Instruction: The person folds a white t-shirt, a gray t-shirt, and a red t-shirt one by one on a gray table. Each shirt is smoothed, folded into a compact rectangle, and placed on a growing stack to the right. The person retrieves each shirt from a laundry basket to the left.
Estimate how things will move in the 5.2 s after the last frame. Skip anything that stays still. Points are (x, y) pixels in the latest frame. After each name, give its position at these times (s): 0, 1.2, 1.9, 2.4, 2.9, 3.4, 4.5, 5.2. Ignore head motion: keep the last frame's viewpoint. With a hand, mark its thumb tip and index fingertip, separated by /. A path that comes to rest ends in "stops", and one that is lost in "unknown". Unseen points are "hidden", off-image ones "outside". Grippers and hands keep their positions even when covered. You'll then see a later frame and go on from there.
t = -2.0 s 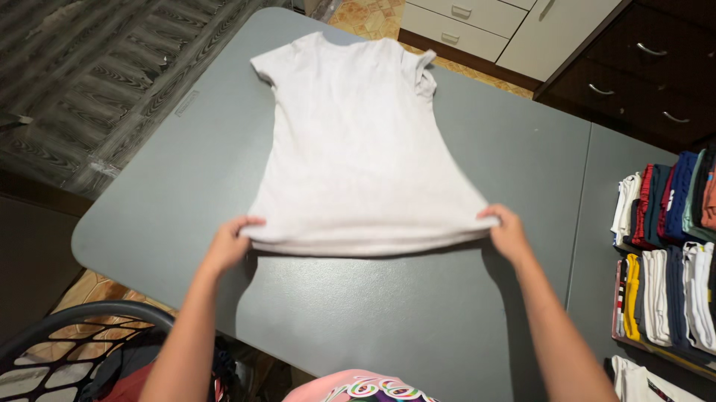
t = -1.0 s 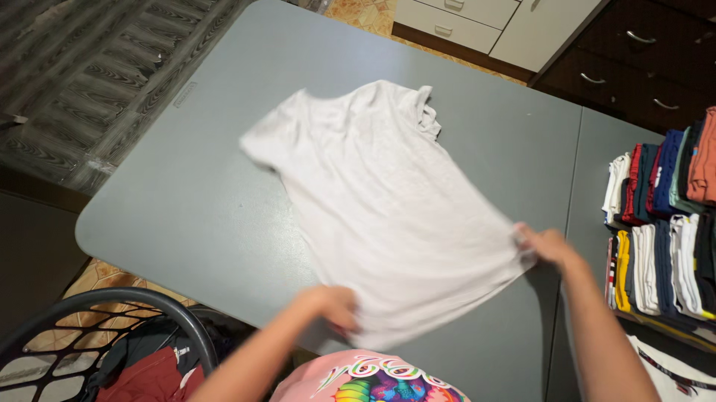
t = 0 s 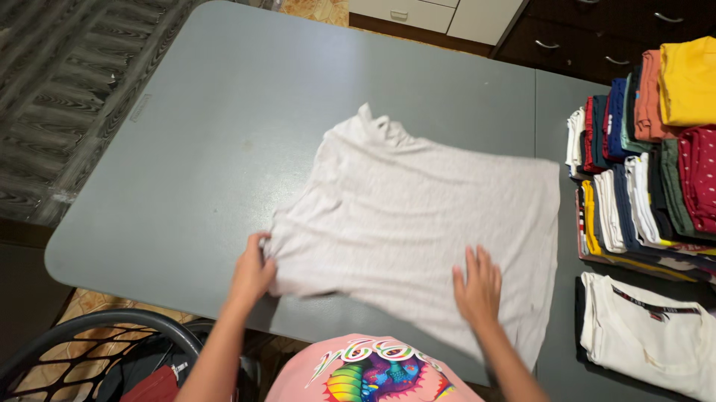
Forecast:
light gray t-shirt with pink print: (420, 229) (400, 247) (419, 265) (421, 278) (418, 267) (416, 273) (409, 227) (402, 241)
left hand: (270, 264)/(268, 242) (320, 208)/(335, 206) (349, 242)/(364, 227) (358, 235)/(362, 224) (355, 227)/(356, 225) (343, 204)/(341, 192) (326, 167)/(313, 150) (285, 200)/(275, 199)
right hand: (456, 270)/(470, 248) (390, 139)/(387, 141) (446, 205)/(438, 202) (449, 215)/(444, 195) (485, 183)/(484, 185) (422, 177)/(423, 177) (495, 233)/(513, 217) (498, 220)/(513, 204)

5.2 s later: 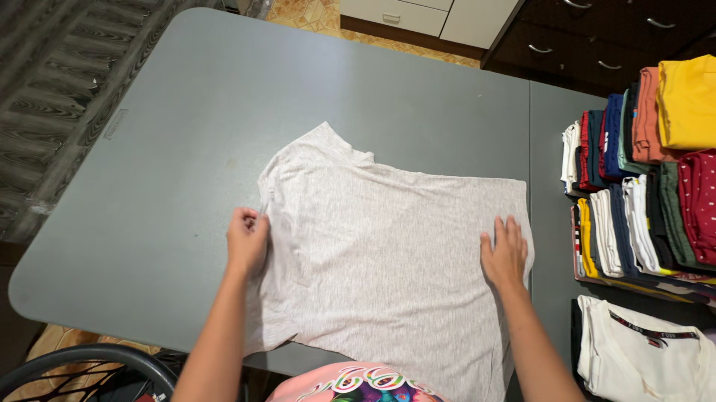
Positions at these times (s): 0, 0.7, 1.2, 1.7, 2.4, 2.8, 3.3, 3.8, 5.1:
light gray t-shirt with pink print: (386, 262) (397, 257) (405, 249) (401, 244) (387, 234) (387, 234) (387, 234) (374, 241) (370, 263)
left hand: (265, 218)/(256, 215) (365, 176)/(374, 159) (364, 169)/(362, 160) (359, 156)/(356, 131) (322, 165)/(296, 142) (334, 228)/(309, 200) (249, 227)/(230, 210) (223, 231)/(202, 216) (222, 355)/(225, 336)
right hand: (487, 236)/(502, 219) (518, 189)/(530, 184) (523, 175)/(525, 181) (524, 182)/(537, 172) (490, 178)/(513, 162) (453, 247)/(480, 230) (501, 279)/(526, 263) (492, 306)/(514, 287) (514, 387)/(513, 376)

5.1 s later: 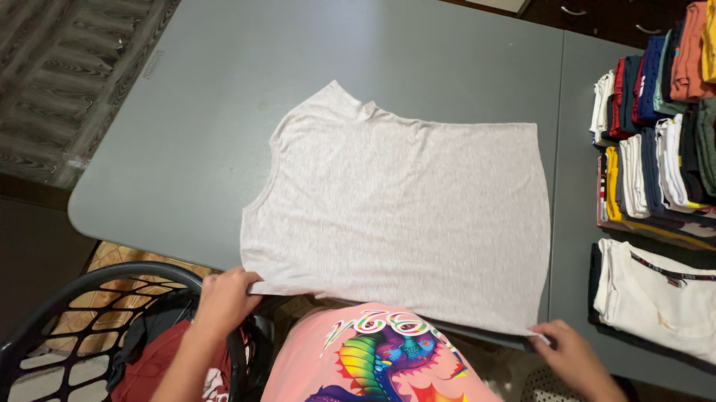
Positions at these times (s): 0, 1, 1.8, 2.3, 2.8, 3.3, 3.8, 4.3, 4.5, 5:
light gray t-shirt with pink print: (397, 218) (401, 203) (400, 206) (401, 215) (401, 215) (401, 215) (408, 222) (407, 238) (403, 242) (401, 241)
left hand: (260, 295)/(263, 279) (253, 224)/(241, 202) (246, 234)/(239, 224) (307, 234)/(291, 204) (322, 179)/(300, 155) (318, 158)/(302, 140) (323, 127)/(317, 116) (295, 192)/(292, 184) (280, 223)/(278, 208) (280, 178)/(285, 172)
right hand: (535, 336)/(534, 328) (534, 263)/(550, 266) (537, 266)/(550, 267) (488, 251)/(510, 229) (484, 206)/(503, 188) (510, 180)/(519, 173) (528, 161)/(535, 158) (560, 217)/(565, 213) (551, 245)/(550, 242) (533, 202)/(534, 197)

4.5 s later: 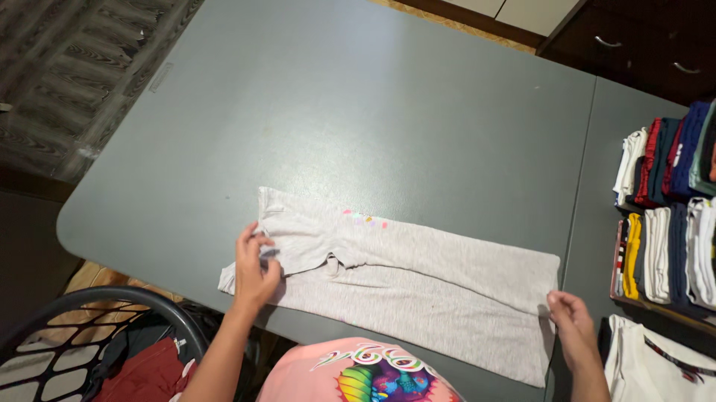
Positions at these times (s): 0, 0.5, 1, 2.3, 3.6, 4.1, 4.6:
light gray t-shirt with pink print: (397, 285) (396, 281) (395, 277) (386, 274) (388, 272) (429, 294) (403, 280)
left hand: (271, 254)/(271, 238) (276, 204)/(283, 198) (275, 200)/(264, 178) (328, 207)/(294, 179) (476, 285)/(458, 257) (386, 229)/(429, 235) (359, 244)/(374, 245)
right hand: (554, 297)/(554, 292) (540, 248)/(541, 243) (538, 258)/(552, 243) (520, 263)/(556, 253) (549, 284)/(529, 275) (512, 262)/(509, 246) (415, 277)/(427, 248)

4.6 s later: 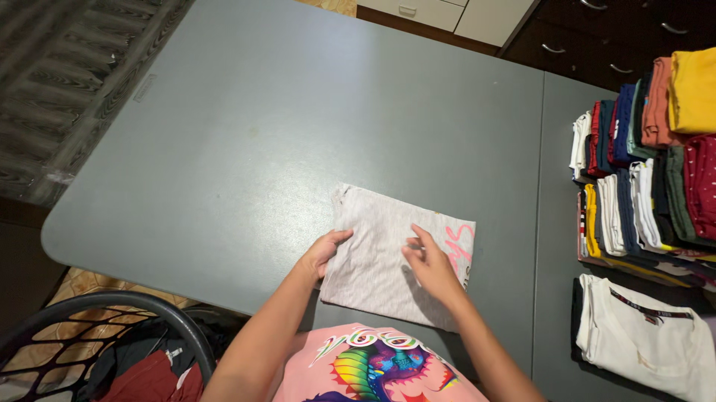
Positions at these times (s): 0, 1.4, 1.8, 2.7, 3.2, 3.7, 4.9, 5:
light gray t-shirt with pink print: (394, 257) (396, 253) (396, 253) (392, 251) (411, 255) (396, 262) (402, 256) (412, 258)
left hand: (350, 228)/(364, 230) (417, 239)/(408, 205) (403, 238)/(390, 205) (410, 253)/(399, 236) (394, 227)/(425, 245) (376, 245)/(381, 229) (408, 272)/(406, 243) (409, 274)/(413, 251)
right hand: (405, 251)/(414, 225) (437, 238)/(455, 217) (430, 253)/(451, 228) (460, 269)/(456, 258) (402, 256)/(421, 227) (402, 256)/(418, 225) (430, 259)/(429, 255) (437, 253)/(439, 249)

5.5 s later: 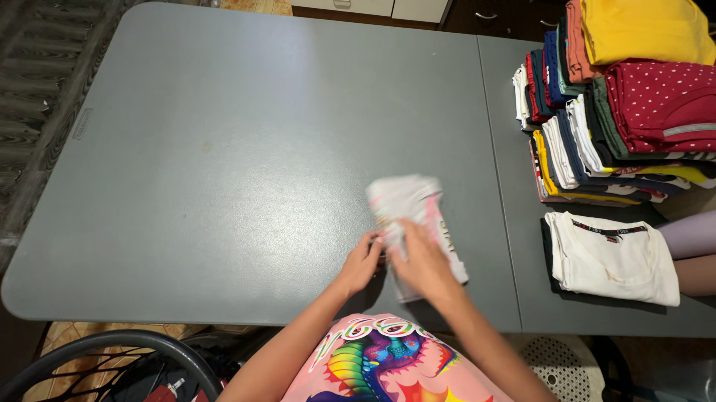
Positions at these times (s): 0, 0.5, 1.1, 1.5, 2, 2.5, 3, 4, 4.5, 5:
light gray t-shirt with pink print: (414, 234) (399, 241) (356, 248) (354, 245) (369, 249) (555, 232) (596, 239) (599, 238) (597, 246) (597, 246)
left hand: (380, 240)/(379, 237) (370, 248)/(352, 211) (362, 237)/(359, 209) (322, 228)/(300, 207) (328, 248)/(314, 236) (492, 231)/(507, 199) (568, 250)/(571, 214) (564, 253)/(558, 216) (510, 272)/(499, 239) (331, 285)/(320, 260)
right hand: (397, 245)/(406, 213) (413, 235)/(416, 219) (376, 243)/(378, 218) (391, 240)/(416, 216) (410, 261)/(419, 255) (622, 241)/(632, 222) (647, 255)/(653, 243) (641, 245)/(659, 225) (550, 236)/(567, 207) (340, 278)/(341, 239)

